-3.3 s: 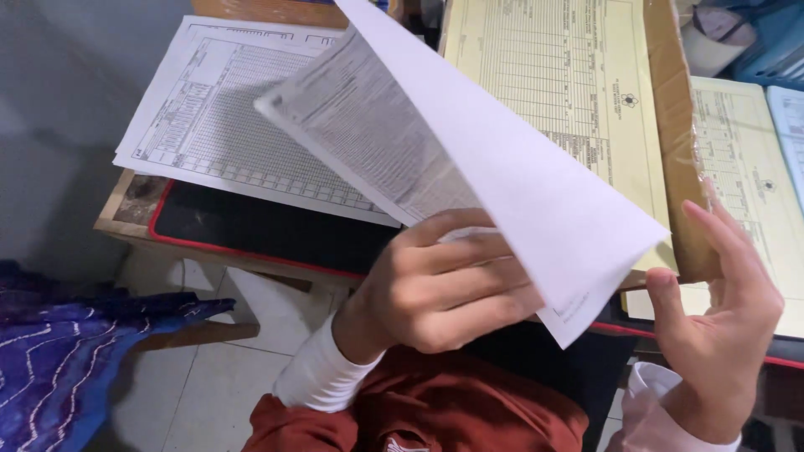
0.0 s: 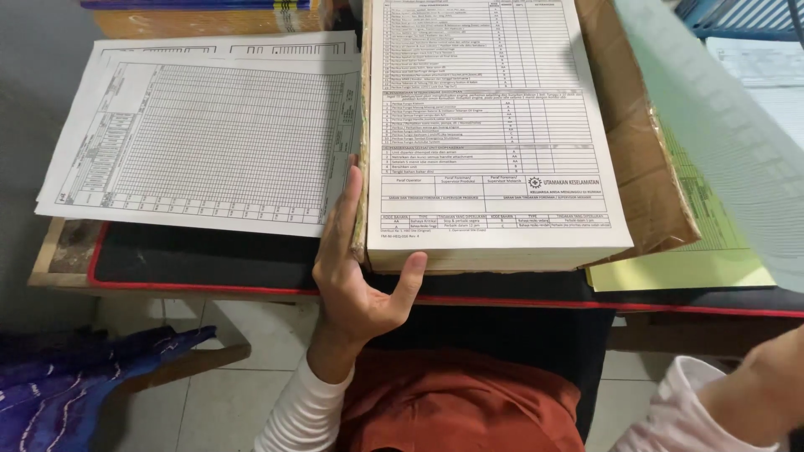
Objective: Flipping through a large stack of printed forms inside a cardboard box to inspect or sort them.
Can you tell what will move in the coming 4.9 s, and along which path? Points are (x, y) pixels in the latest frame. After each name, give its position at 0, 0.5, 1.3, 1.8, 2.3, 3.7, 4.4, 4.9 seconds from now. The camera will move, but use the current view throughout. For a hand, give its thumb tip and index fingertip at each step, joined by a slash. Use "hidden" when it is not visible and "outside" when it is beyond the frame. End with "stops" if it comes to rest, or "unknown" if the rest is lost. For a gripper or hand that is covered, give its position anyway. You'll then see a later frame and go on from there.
pale green grid form: hidden (636, 177) (447, 131) (493, 115) (483, 129) (491, 127) stops
yellow form with emblem: (697, 239) (697, 239) (697, 239) (697, 239) (697, 239) (697, 239) (701, 167) (728, 194)
left hand: (420, 250)/(351, 180) (421, 251)/(352, 182) (425, 288)/(325, 196) (412, 219)/(408, 213) (383, 213)/(383, 225) (414, 245)/(358, 186) (413, 255)/(353, 186) (414, 257)/(359, 186)

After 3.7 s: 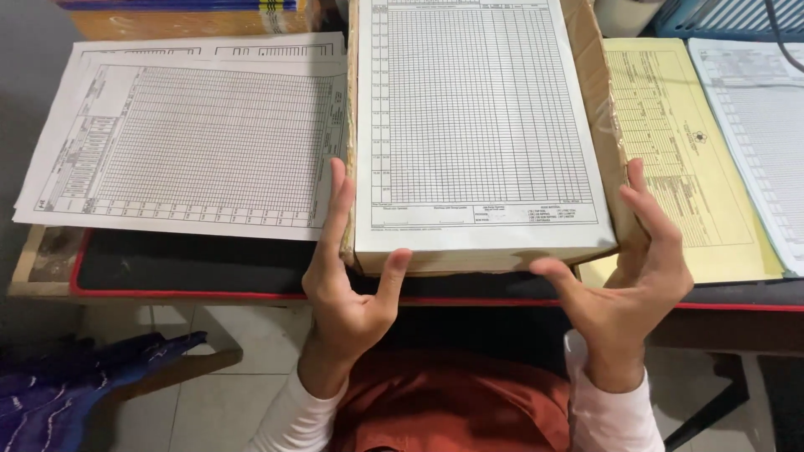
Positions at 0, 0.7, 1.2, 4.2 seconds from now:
yellow form with emblem: (678, 151) (686, 161) (710, 188) outside
white grid form: (191, 144) (191, 144) (191, 144) (477, 155)
left hand: (403, 244)/(344, 186) (402, 254)/(340, 186) (403, 257)/(346, 185) (393, 306)/(381, 211)
right hand: (545, 266)/(638, 189) (692, 296)/(668, 265) (763, 228)/(786, 234) (588, 290)/(629, 254)

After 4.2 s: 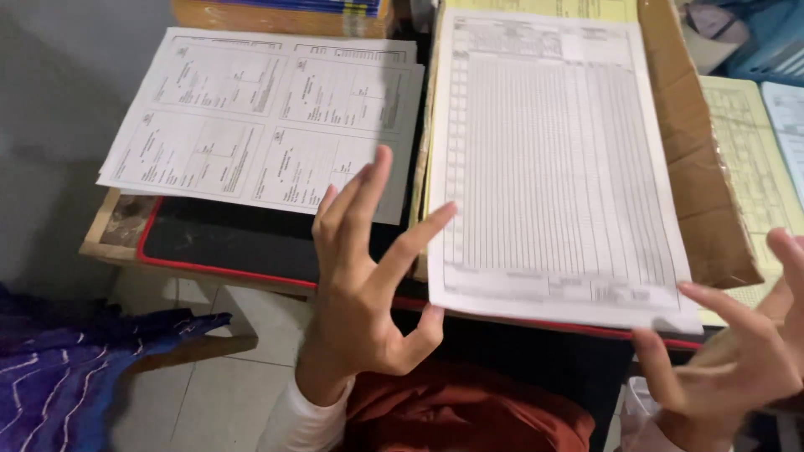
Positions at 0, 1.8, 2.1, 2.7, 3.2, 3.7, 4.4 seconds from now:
white grid form: (553, 169) (436, 224) (436, 224) (436, 224) (436, 224) hidden hidden
pale green grid form: (789, 138) (758, 214) (696, 201) (591, 163) (557, 145) stops
yellow form with dense tables: (747, 176) (747, 176) (747, 176) (747, 176) (747, 176) (747, 176) (762, 213)
left hand: (453, 307)/(451, 212) (452, 267)/(403, 184) (456, 269)/(408, 184) (458, 278)/(405, 202) (465, 297)/(401, 190) (444, 256)/(408, 185) (445, 268)/(406, 187)
right hand: (642, 319)/(693, 289) (799, 282)/outside (653, 305)/(639, 297) (508, 257)/(477, 237) (619, 316)/(727, 212) (617, 305)/(772, 219) (728, 335)/(703, 303)

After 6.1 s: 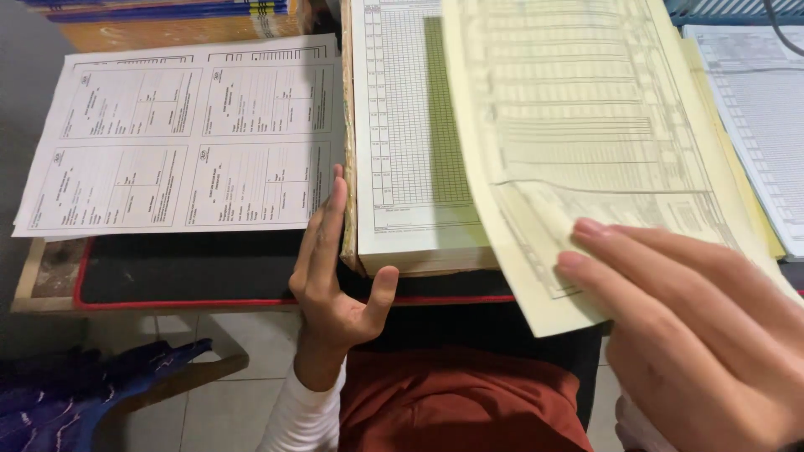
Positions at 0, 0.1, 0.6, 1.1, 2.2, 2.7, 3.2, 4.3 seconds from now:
yellow form with dense tables: hidden (571, 144) (480, 128) (480, 128) (480, 128) (480, 128) (480, 128) hidden
white four-panel form: (195, 141) (195, 141) (195, 141) (195, 141) (193, 164) (415, 154) (484, 132) (482, 116)
left hand: (392, 265)/(337, 187) (391, 269)/(337, 188) (384, 302)/(330, 188) (387, 256)/(337, 193) (263, 203)/(280, 184) (489, 254)/(489, 255) (510, 270)/(498, 280) (405, 296)/(379, 213)

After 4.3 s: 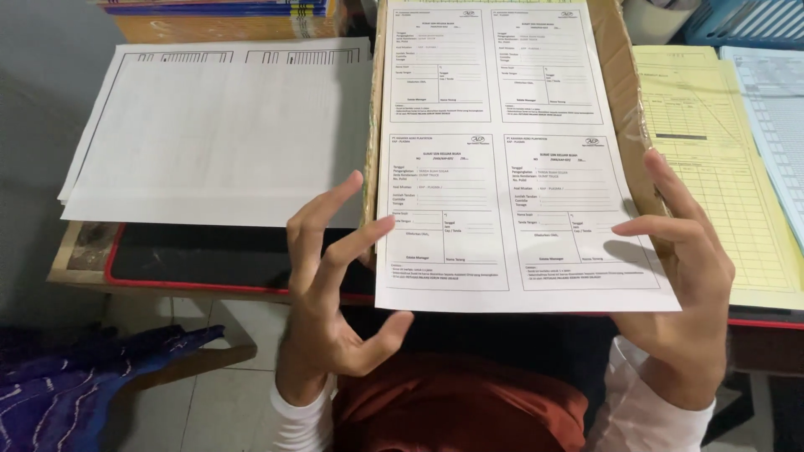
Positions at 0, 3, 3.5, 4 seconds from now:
white four-panel form: (502, 136) (501, 116) (501, 116) hidden
pale green grid form: (773, 132) hidden (551, 166) (508, 140)
left hand: (409, 311)/(389, 226) (423, 256)/(367, 187) (421, 263)/(363, 194) (443, 313)/(365, 198)

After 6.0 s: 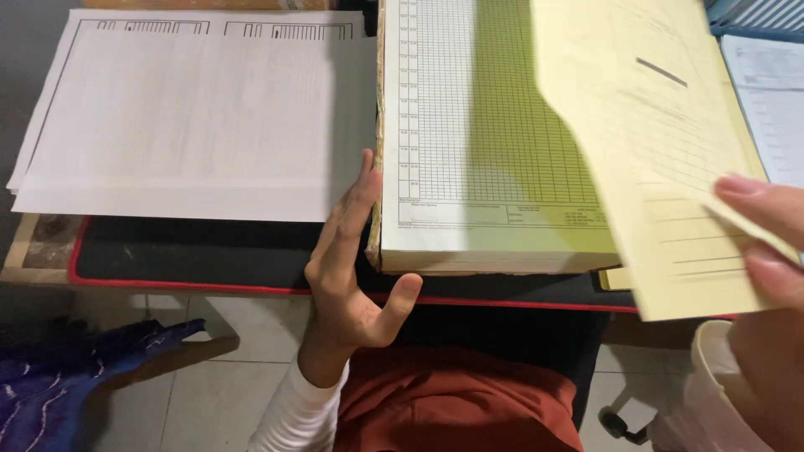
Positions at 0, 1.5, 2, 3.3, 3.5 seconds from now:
yellow form with dark bar: (660, 144) (522, 107) stops
blank white sheet: (207, 126) (207, 126) (207, 126) (452, 200) (574, 238)
left hand: (416, 271)/(373, 181) (396, 237)/(372, 174) (398, 256)/(362, 175) (498, 344)/(504, 350) (511, 353)/(515, 358)
right hand: (750, 257)/(723, 182) (608, 254)/(672, 191) (595, 237)/(609, 219) (638, 230)/(673, 173) (673, 222)/(672, 173)

